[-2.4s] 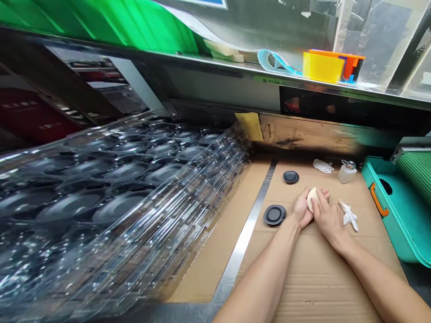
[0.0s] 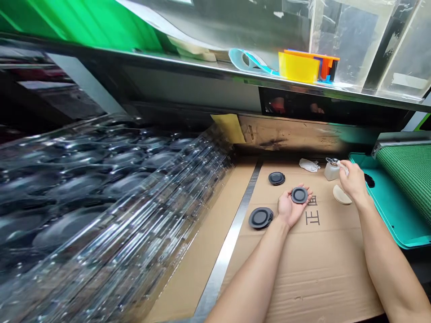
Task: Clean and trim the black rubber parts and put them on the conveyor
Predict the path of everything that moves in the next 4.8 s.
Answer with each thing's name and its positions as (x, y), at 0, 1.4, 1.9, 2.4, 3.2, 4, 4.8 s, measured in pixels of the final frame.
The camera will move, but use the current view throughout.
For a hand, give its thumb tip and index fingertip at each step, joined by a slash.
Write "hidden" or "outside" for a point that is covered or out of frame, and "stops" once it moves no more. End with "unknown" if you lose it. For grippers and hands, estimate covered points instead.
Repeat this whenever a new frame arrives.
small white cloth: (343, 168) (299, 199) (300, 198) (299, 200) (297, 198) (306, 189) (325, 188)
left hand: (293, 189)/(301, 183) (294, 188)/(301, 181) (297, 191)/(303, 187) (298, 192)/(303, 189) (298, 193)/(303, 190) (300, 191)/(305, 190) (293, 189)/(303, 186)
right hand: (341, 168)/(338, 162) (296, 199)/(291, 197) (298, 198)/(295, 199) (299, 198)/(296, 200) (299, 199)/(296, 201) (307, 190)/(304, 188) (324, 185)/(323, 185)

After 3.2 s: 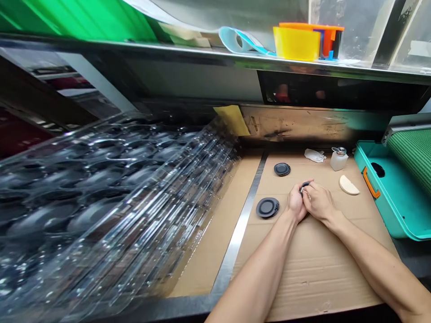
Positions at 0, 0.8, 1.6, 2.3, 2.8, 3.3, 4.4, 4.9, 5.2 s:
black round rubber cap: (304, 188) (308, 192) (307, 190) (310, 193) (304, 187) (318, 185) hidden hidden hidden
small white cloth: (304, 191) (313, 182) (333, 181) (317, 188) (321, 204) (329, 207) stops
left hand: (306, 186)/(310, 183) (307, 184)/(312, 183) (300, 182)/(310, 179) (307, 181)/(314, 179) (294, 180)/(305, 177) (299, 177)/(319, 178) unknown
right hand: (306, 192)/(303, 193) (314, 182)/(311, 181) (331, 177)/(330, 178) (316, 185)/(314, 183) (322, 185)/(322, 185) (313, 193)/(321, 172) unknown

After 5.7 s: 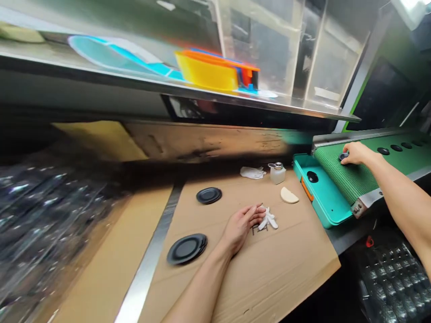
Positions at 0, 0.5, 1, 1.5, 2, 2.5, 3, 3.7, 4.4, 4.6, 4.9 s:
black round rubber cap: (344, 157) (240, 213) (236, 208) (237, 207) (236, 214) (236, 210) (241, 209) (239, 214) (248, 210) (240, 215) (248, 210)
cream half-round sponge: (289, 196) (289, 196) (283, 195) (236, 212) (237, 212) (239, 209) (254, 204) (241, 212) (240, 215) (243, 210) (239, 216)
left hand: (258, 206)/(262, 205) (230, 203)/(245, 201) (228, 203)/(238, 197) (228, 204)/(243, 196) (234, 204)/(248, 197) (232, 205)/(246, 200) (230, 204)/(242, 199) (236, 204)/(251, 199) stops
right hand: (340, 164)/(341, 155) (250, 217)/(241, 203) (279, 197)/(280, 190) (233, 219)/(229, 212) (239, 214)/(235, 206) (239, 217)/(236, 208) (253, 207)/(253, 196) (243, 209)/(244, 201) (246, 207)/(249, 196) stops

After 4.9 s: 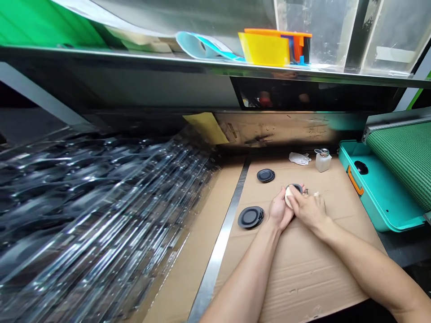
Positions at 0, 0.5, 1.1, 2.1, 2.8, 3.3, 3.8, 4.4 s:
black round rubber cap: (296, 191) (292, 189) (289, 188) (284, 189) (287, 191) (298, 200) (298, 197) (298, 193)
cream half-round sponge: (290, 196) (312, 179) (318, 221) stops
small white cloth: (315, 195) (315, 195) (317, 188) (320, 186) (320, 182) (299, 190) (306, 187) (319, 184)
left hand: (285, 185)/(298, 180) (284, 184)/(297, 181) (279, 182)/(291, 177) (276, 182)/(291, 180) (275, 180)/(290, 185) (293, 179)/(304, 192) (297, 182)/(303, 186) (314, 199)/(288, 172)
right hand: (295, 189)/(298, 179) (314, 175)/(316, 171) (318, 181)/(328, 183) (313, 187)/(317, 187) (320, 178)/(324, 176) (300, 191)/(296, 188) (307, 184)/(304, 185) (316, 179)/(313, 178)

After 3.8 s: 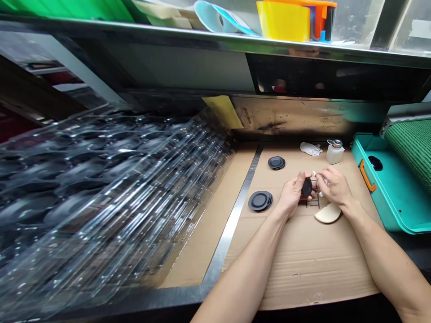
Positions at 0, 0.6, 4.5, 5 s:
small white cloth: (317, 179) (329, 177) hidden (328, 179)
left hand: (308, 173)/(314, 178) (324, 192)/(300, 162) (293, 277)/(297, 279) (301, 292)/(303, 283)
right hand: (318, 176)/(314, 176) (327, 172)/(324, 171) unknown

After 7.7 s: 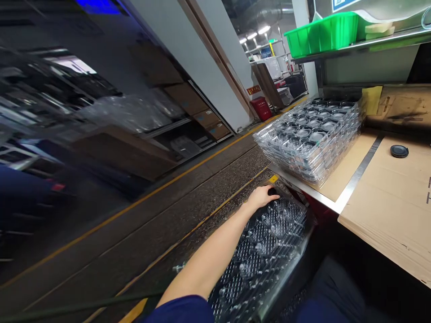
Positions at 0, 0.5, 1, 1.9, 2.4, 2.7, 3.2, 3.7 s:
black round rubber cap: hidden hidden hidden hidden hidden outside outside (424, 168)
left hand: (278, 196)/(274, 187) (292, 210)/(287, 195) (304, 220)/(305, 209) outside unknown

